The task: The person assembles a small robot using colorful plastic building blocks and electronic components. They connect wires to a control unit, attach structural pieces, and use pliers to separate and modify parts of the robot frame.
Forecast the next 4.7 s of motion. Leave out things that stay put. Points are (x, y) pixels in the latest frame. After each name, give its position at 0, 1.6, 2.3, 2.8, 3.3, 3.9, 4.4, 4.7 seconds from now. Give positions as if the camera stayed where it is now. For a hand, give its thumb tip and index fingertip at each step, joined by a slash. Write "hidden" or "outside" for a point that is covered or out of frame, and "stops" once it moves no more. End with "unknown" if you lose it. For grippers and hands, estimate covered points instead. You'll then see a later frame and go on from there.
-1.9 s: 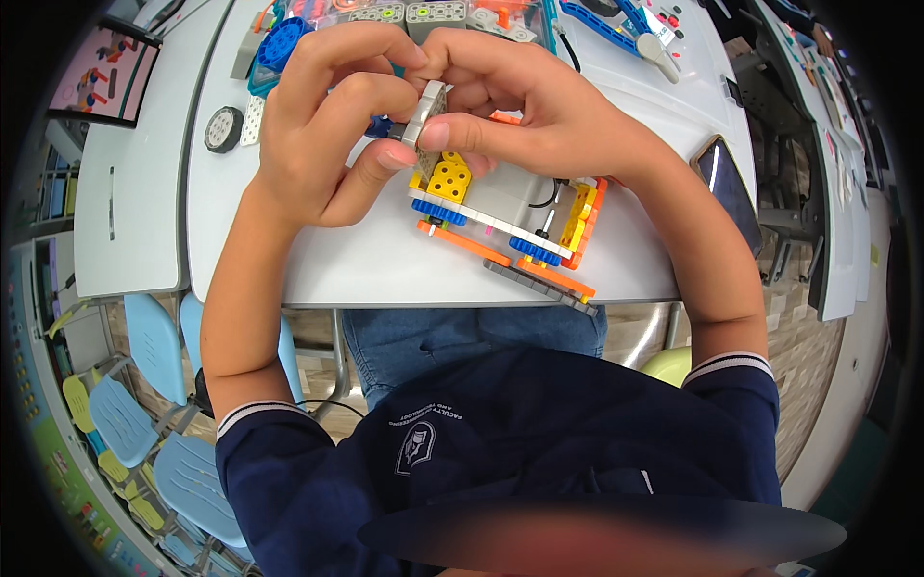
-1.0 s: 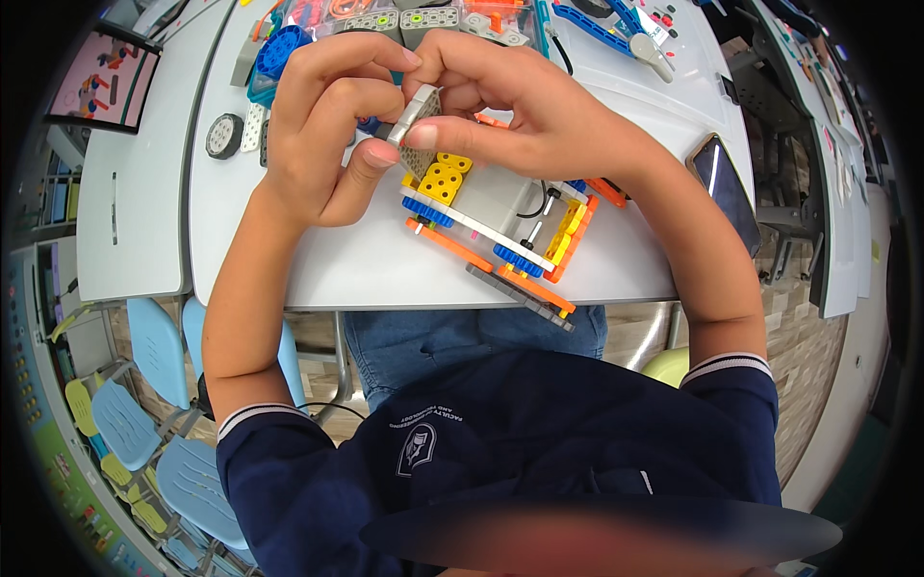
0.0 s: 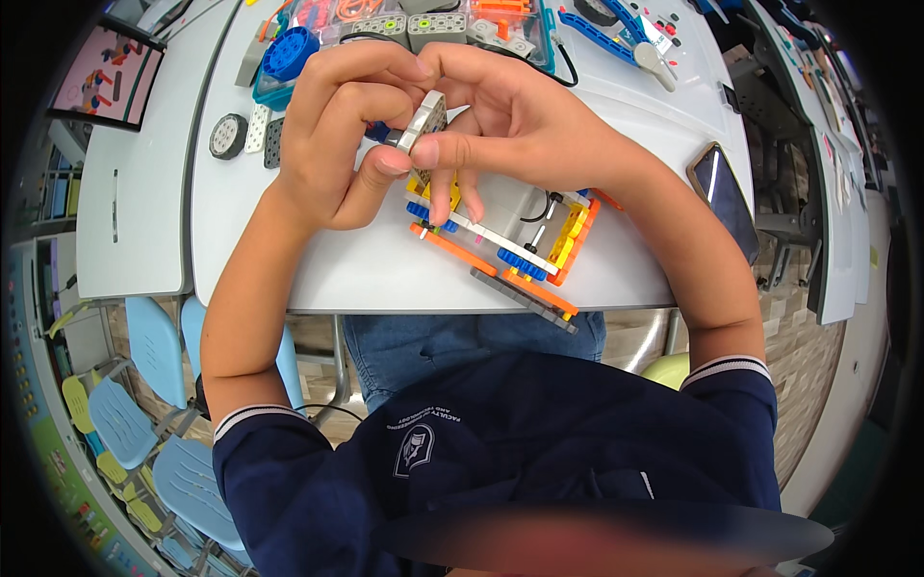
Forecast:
colorful building-block robot frame: (502, 216) (489, 214) (484, 206) (481, 214) (480, 215) (501, 210) (501, 197) (501, 197)
small gray connector block with red pins: (394, 137) (391, 118) (392, 114) (390, 114) (394, 112) (340, 87) (382, 75) (344, 28)
left hand: (421, 156)/(397, 113) (377, 146)/(385, 96) (377, 138)/(387, 90) (401, 140)/(406, 90) (386, 136)/(389, 87) (303, 86)/(350, 67) (362, 97)/(364, 55) (323, 40)/(326, 18)
right hand: (412, 157)/(391, 110) (418, 138)/(424, 98) (413, 130)/(420, 96) (415, 140)/(424, 98) (409, 142)/(418, 94) (442, 119)/(421, 115) (432, 95)/(433, 77) (452, 35)/(452, 38)

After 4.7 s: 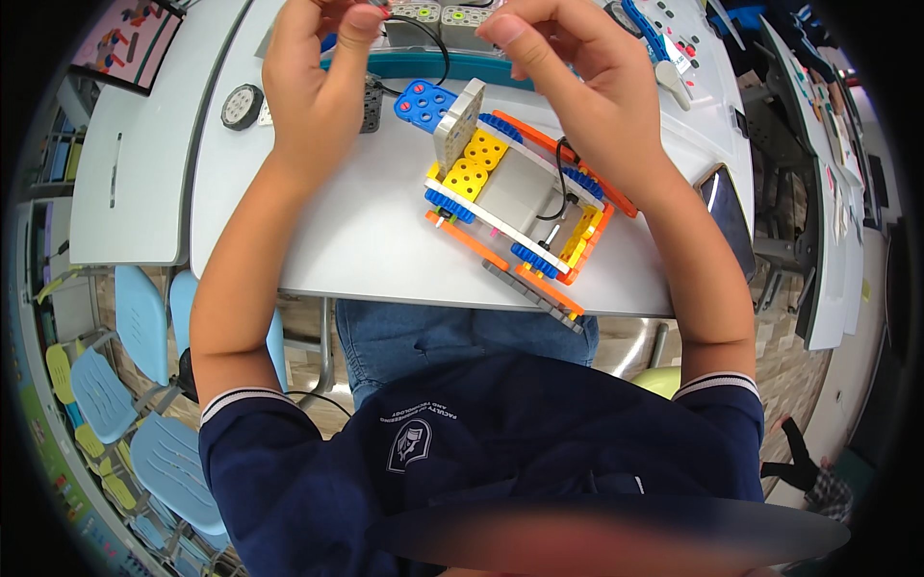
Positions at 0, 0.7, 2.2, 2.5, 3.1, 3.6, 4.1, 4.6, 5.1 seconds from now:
blue-handled pliers with gray jaws: (657, 61) (657, 61) (657, 61) (657, 61) (643, 60) (624, 34) (590, 15) outside hidden
small gray connector block with red pins: (378, 9) (390, 7) (411, 27) (419, 30) (413, 14) (413, 19) outside outside hidden
left hand: (358, 17)/outside (376, 6)/outside (409, 38)/(406, 10) (416, 36)/(418, 13) (382, 14)/outside (386, 16)/(410, 3) (362, 35)/(377, 13) (364, 18)/outside unknown
right hand: (489, 29)/(487, 32) (468, 37)/(459, 34) (428, 50)/(446, 28) (431, 49)/(450, 27) (620, 69)/(641, 49) (614, 42)/(636, 40) (593, 32)/(592, 29) outside unknown

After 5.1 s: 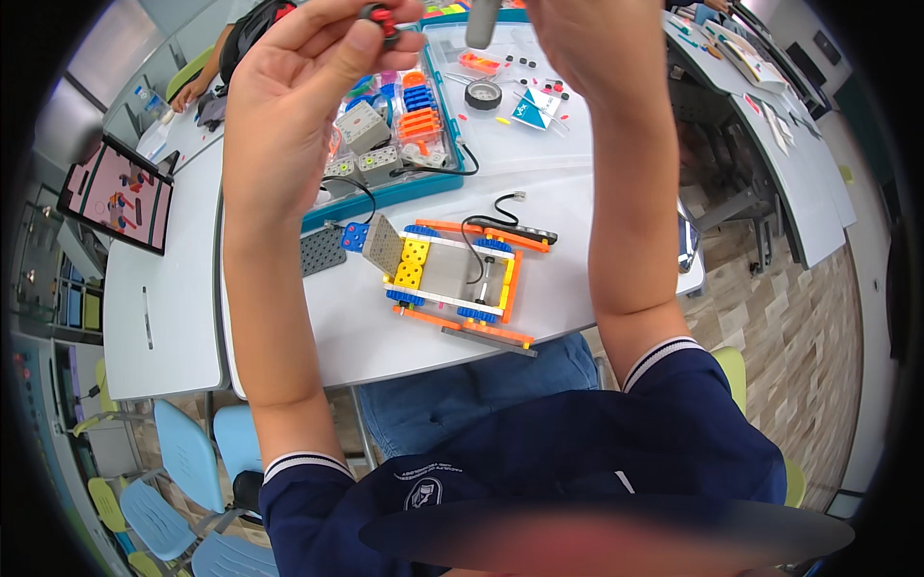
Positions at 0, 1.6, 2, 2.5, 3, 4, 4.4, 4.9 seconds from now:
blue-handled pliers with gray jaws: (485, 12) (594, 26) (626, 27) (651, 35) (576, 47) (494, 72) stops
small gray connector block with red pins: (381, 23) (490, 84) (503, 106) (494, 133) (460, 99) hidden hidden hidden
left hand: (353, 28)/outside (464, 62)/(479, 69) (498, 81)/(501, 81) (502, 96)/(508, 99) (448, 79)/(453, 83) (412, 63)/(423, 70) stops
right hand: outside outside outside outside/(732, 27) unknown

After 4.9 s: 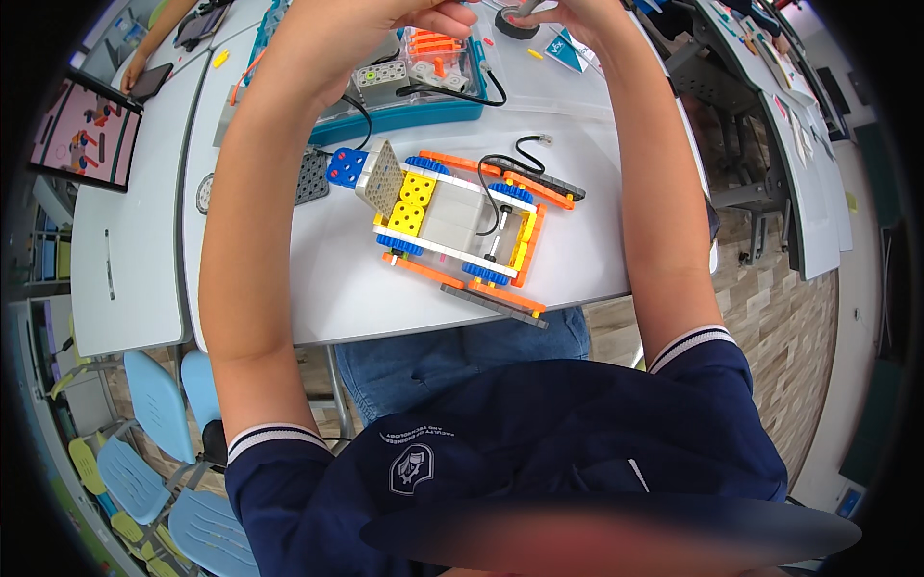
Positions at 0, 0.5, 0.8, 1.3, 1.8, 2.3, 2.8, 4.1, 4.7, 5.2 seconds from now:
left hand: outside outside outside outside outside outside outside (455, 3)/(455, 16) (459, 9)/(460, 21) (467, 7)/(466, 22)

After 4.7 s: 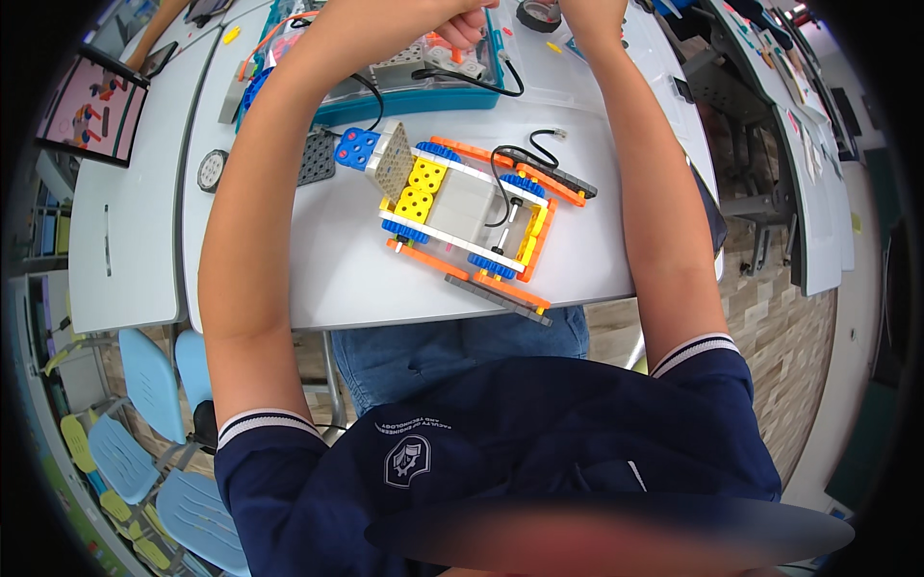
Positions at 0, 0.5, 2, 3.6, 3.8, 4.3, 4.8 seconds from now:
blue-handled pliers with gray jaws: (550, 7) (552, 6) hidden hidden hidden hidden (530, 14)
left hand: outside/(481, 8) outside/(487, 9) outside/(488, 9) outside outside outside outside
right hand: outside outside outside outside outside outside (548, 42)/(554, 40)

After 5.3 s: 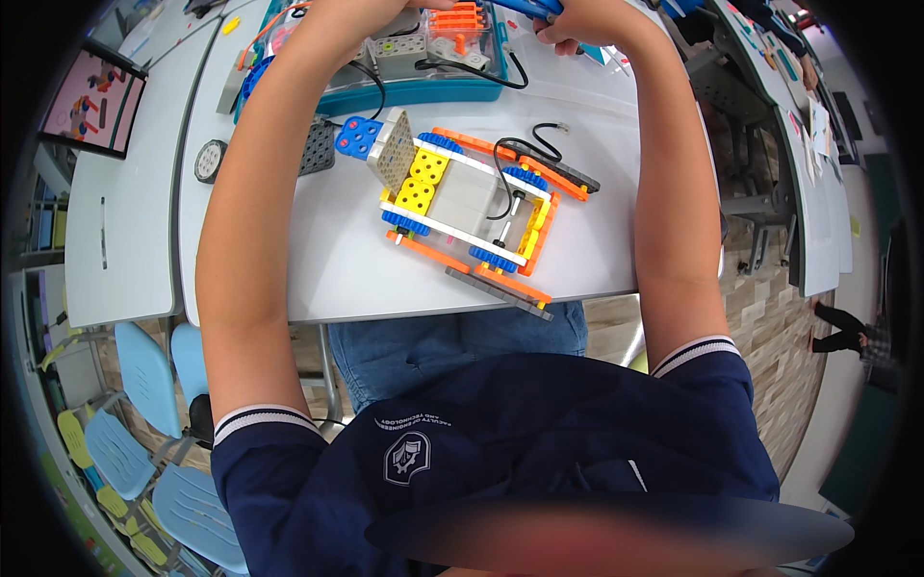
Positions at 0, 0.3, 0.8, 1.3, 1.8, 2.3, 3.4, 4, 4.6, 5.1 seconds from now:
colorful building-block robot frame: (462, 198) (462, 198) (462, 198) (474, 203) (445, 171) (437, 165) (444, 172) (444, 164) stops
blue-handled pliers with gray jaws: (543, 9) (544, 10) (563, 20) (592, 38) (539, 96) (536, 99) (555, 93) (549, 83) (547, 72) (540, 75)
left hand: outside outside (451, 193)/(517, 100) (494, 204)/(518, 150) (470, 153)/(476, 107) (487, 248)/(491, 123) (485, 257)/(519, 147) (484, 249)/(517, 146) (490, 219)/(507, 135) (487, 161)/(493, 122)
right hand: (546, 39)/(552, 33) (542, 39)/(552, 35) outside (535, 37)/(545, 42) (499, 131)/(501, 106) (510, 137)/(508, 111) (519, 130)/(517, 110) (496, 112)/(501, 106) (496, 99)/(504, 93) (488, 107)/(500, 104)

